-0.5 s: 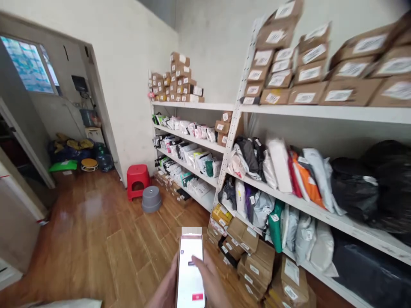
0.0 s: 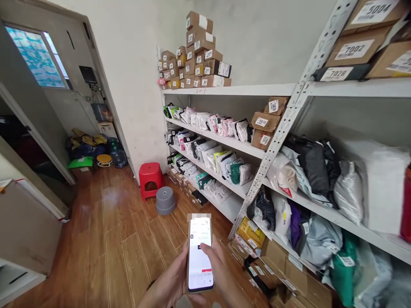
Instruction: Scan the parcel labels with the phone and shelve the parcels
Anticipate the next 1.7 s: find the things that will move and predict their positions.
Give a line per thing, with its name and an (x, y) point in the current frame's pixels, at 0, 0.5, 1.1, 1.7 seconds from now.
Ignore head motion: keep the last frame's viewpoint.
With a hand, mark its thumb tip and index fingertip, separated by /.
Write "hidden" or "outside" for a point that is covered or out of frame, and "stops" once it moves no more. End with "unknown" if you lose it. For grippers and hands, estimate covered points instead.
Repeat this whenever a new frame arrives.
smartphone with lit screen: (200, 253) (171, 201) (164, 188) (163, 188)
left hand: (188, 245)/(195, 236) (165, 194)/(173, 191) (156, 184)/(172, 181) (154, 186)/(171, 184)
right hand: (199, 241)/(199, 235) (175, 202)/(176, 195) (167, 191)/(171, 187) (155, 189)/(168, 183)

